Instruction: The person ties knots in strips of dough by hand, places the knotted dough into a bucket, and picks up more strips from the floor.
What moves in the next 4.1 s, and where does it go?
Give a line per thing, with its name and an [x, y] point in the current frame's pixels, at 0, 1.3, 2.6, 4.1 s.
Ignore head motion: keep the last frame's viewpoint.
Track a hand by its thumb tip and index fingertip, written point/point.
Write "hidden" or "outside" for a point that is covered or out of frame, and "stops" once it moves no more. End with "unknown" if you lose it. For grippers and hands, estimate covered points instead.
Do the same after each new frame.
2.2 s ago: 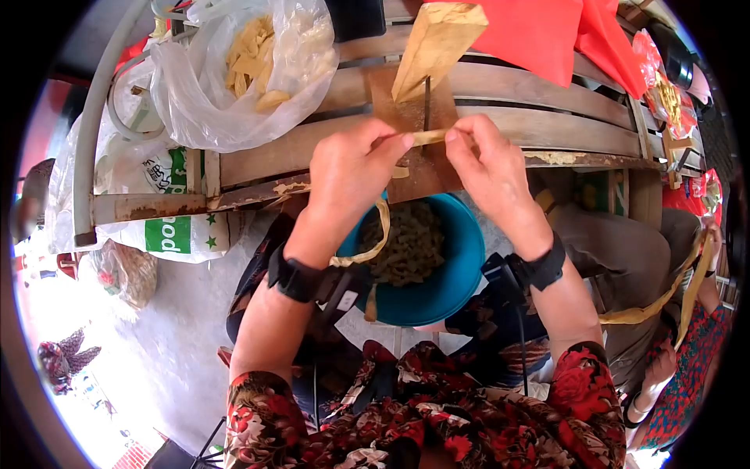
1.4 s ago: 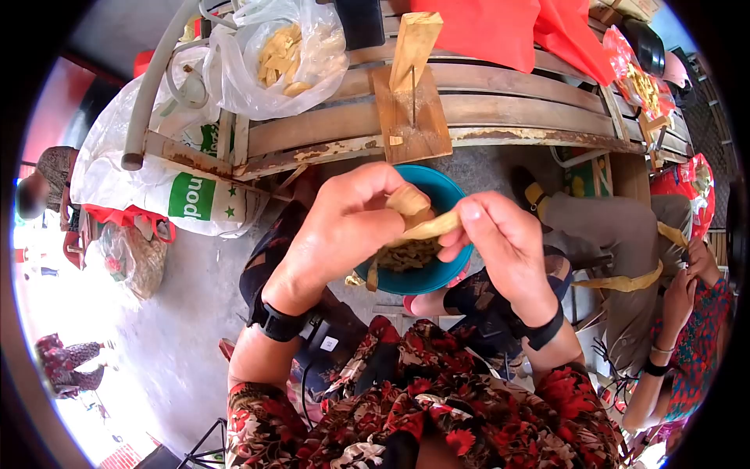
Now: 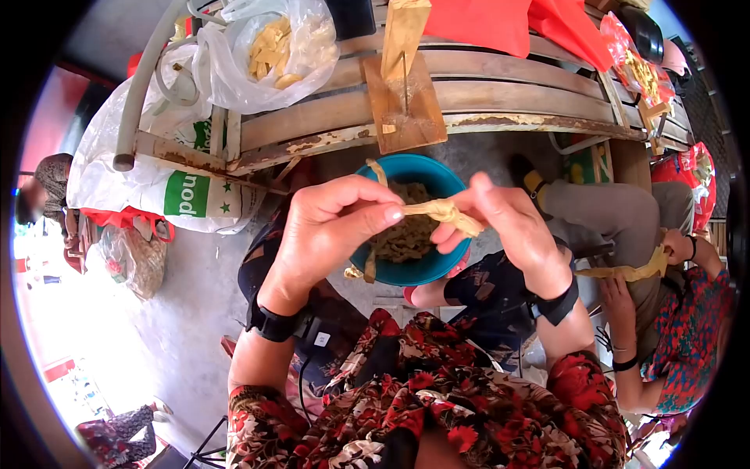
long yellow dough strip: [431, 210] [412, 256] [442, 230] [443, 141]
left hand: [395, 214]/[395, 205] [411, 213]/[409, 218] [424, 237]/[422, 229] [402, 187]/[414, 176]
right hand: [478, 180]/[439, 215] [455, 256]/[432, 242] [477, 230]/[479, 262] [505, 102]/[482, 115]

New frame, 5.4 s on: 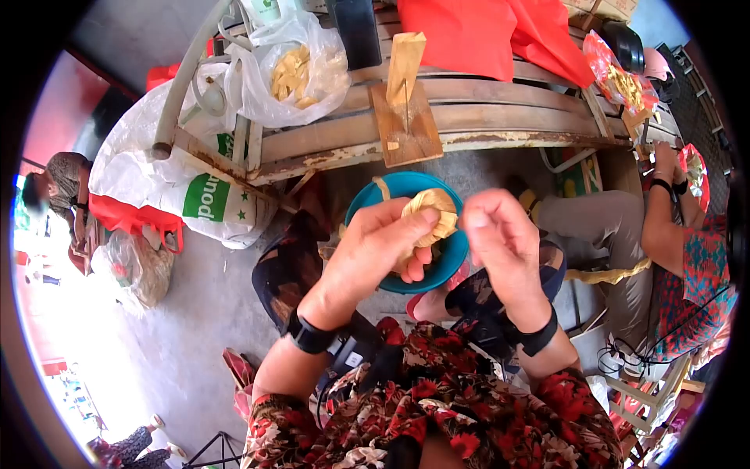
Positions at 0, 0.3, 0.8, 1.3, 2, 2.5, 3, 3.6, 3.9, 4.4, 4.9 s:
long yellow dough strip: [431, 211] [432, 218] [410, 196] [385, 175] [420, 208] [452, 224] [433, 217] [439, 216] [399, 157] [381, 168] [425, 207]
left hand: [431, 212]/[437, 226] [392, 222]/[394, 214] [386, 188]/[381, 183] [386, 115]/[377, 121] [418, 213]/[424, 201] [445, 238]/[447, 209] [443, 217]/[445, 238] [418, 218]/[420, 204] [382, 155]/[378, 157] [398, 119]/[392, 135] [415, 193]/[422, 185]
right hand: [463, 224]/[460, 217] [483, 217]/[466, 243] [439, 202]/[447, 230] [429, 121]/[438, 123] [465, 198]/[452, 212] [463, 231]/[469, 188] [472, 223]/[469, 233] [436, 195]/[427, 234] [424, 155]/[426, 177] [420, 121]/[431, 123] [452, 192]/[450, 190]

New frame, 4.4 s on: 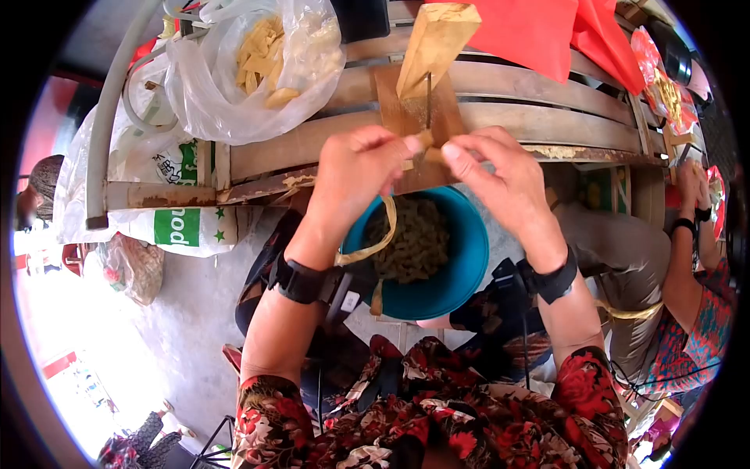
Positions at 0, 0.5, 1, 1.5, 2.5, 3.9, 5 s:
long yellow dough strip: [389, 217] [453, 343] [462, 316] [467, 336] [435, 293] [472, 395] [487, 369]
left hand: [418, 141]/[406, 163] [441, 306]/[451, 287] [459, 318]/[462, 296] [473, 345]/[479, 339] [402, 291]/[398, 280] [483, 396]/[494, 373] [460, 382]/[459, 356]
right hand: [452, 154]/[464, 146] [498, 358]/[495, 343] [478, 332]/[504, 280] [507, 339]/[517, 303] [471, 307]/[469, 320] [500, 370]/[482, 373] [518, 370]/[505, 381]

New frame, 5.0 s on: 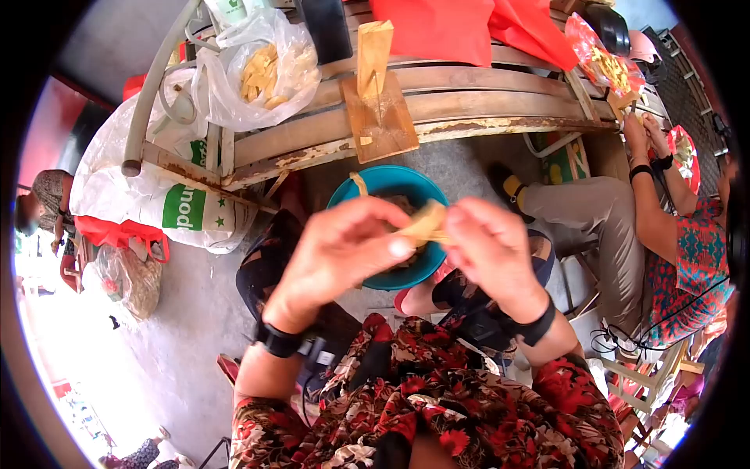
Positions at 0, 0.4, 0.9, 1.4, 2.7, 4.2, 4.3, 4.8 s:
long yellow dough strip: [424, 224] [401, 219] [377, 117] [393, 130] [401, 249] [354, 175] [346, 182] [387, 208]
left hand: [402, 232]/[402, 222] [380, 221]/[377, 210] [361, 119]/[355, 126] [388, 136]/[391, 139] [395, 239]/[415, 243] [360, 116]/[354, 120] [360, 122]/[359, 127] [357, 229]/[359, 240]
right hand: [448, 214]/[449, 244] [411, 210]/[396, 241] [402, 115]/[407, 114] [406, 113]/[396, 125] [426, 236]/[421, 187] [404, 115]/[413, 114] [405, 117]/[412, 119] [411, 194]/[396, 193]

